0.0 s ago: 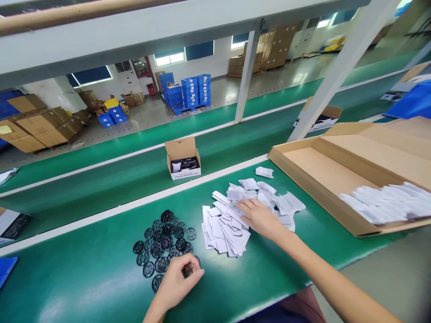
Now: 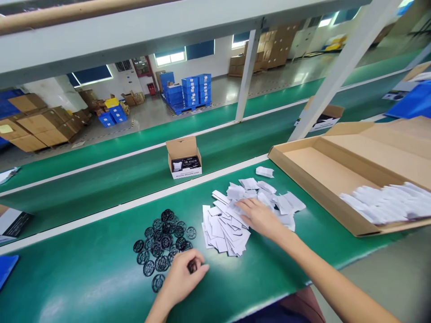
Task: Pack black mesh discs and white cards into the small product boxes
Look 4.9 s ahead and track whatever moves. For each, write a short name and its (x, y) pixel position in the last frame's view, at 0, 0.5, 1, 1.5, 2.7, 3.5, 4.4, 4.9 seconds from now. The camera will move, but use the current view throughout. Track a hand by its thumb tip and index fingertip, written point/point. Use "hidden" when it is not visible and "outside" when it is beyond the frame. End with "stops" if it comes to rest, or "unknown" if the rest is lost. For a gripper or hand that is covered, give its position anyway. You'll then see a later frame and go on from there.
black mesh disc: (193, 266) (186, 231) (181, 201) (161, 216) hidden hidden hidden hidden
white card: hidden (207, 210) (199, 198) (175, 196) (167, 201) (164, 199) (84, 173) (111, 168)
white pouch: hidden (238, 207) (244, 204) (226, 212) (227, 206) (214, 193) hidden hidden
left hand: (205, 263)/(203, 266) (206, 209)/(204, 212) (190, 197)/(188, 202) (161, 201)/(161, 204) (156, 206)/(155, 209) (155, 205)/(156, 210) (96, 189)/(98, 191) (109, 185)/(113, 182)
right hand: (244, 214)/(235, 206) (246, 214)/(238, 207) (248, 207)/(243, 200) (231, 218)/(230, 210) (233, 210)/(231, 202) (222, 194)/(219, 188) unknown

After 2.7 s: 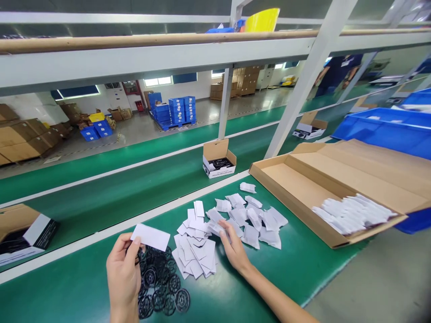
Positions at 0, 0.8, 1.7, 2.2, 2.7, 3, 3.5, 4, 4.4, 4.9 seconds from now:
white card: (151, 237) (148, 232) (53, 203) (88, 194) stops
white pouch: (215, 228) (202, 214) hidden hidden hidden hidden (126, 181) (119, 199) (128, 197) (136, 194)
left hand: (139, 236)/(139, 239) (139, 234)/(139, 239) (69, 215)/(70, 217) (85, 209)/(91, 205) (104, 209)/(113, 209) (110, 210)/(116, 201) (130, 209)/(124, 203) (134, 217)/(133, 207) (108, 270)/(113, 261) (115, 299)/(121, 283)
right hand: (222, 231)/(219, 222) (210, 214)/(207, 207) unknown

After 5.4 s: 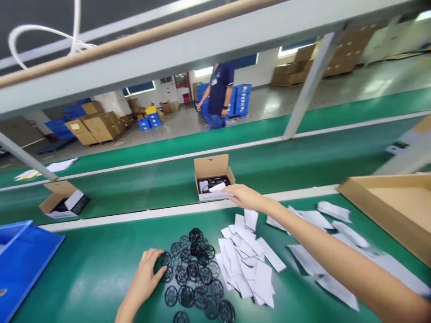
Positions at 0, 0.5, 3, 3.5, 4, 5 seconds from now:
left hand: (164, 266)/(166, 255) (165, 257)/(163, 251) (122, 189)/(122, 190) (136, 194)/(136, 193) (146, 201)/(142, 193) (140, 201)/(143, 201)
right hand: (229, 197)/(220, 194) (264, 223)/(255, 223) unknown

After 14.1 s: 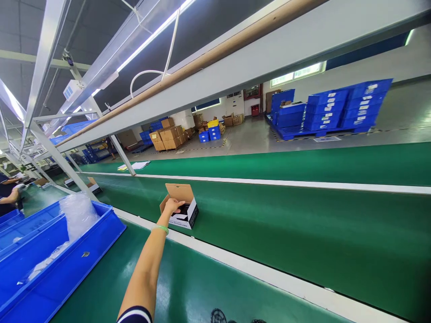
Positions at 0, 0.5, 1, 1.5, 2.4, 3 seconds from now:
white pouch: hidden hidden hidden (202, 208) (226, 220) hidden
black mesh disc: (218, 317) (218, 317) (218, 317) (216, 308) (218, 239) hidden
left hand: (183, 201)/(180, 205) (192, 210)/(194, 207) (215, 313)/(222, 290) outside/(220, 304) (217, 240)/(219, 235) (250, 221)/(250, 219)

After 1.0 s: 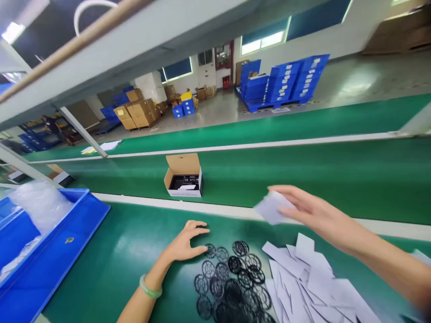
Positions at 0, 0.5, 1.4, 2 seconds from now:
white pouch: hidden (187, 176) (210, 181) hidden
black mesh disc: (210, 251) (207, 247) (204, 197) hidden
left hand: (207, 250)/(211, 233) (207, 257)/(209, 243) (204, 198)/(205, 194) (228, 179)/(228, 177)

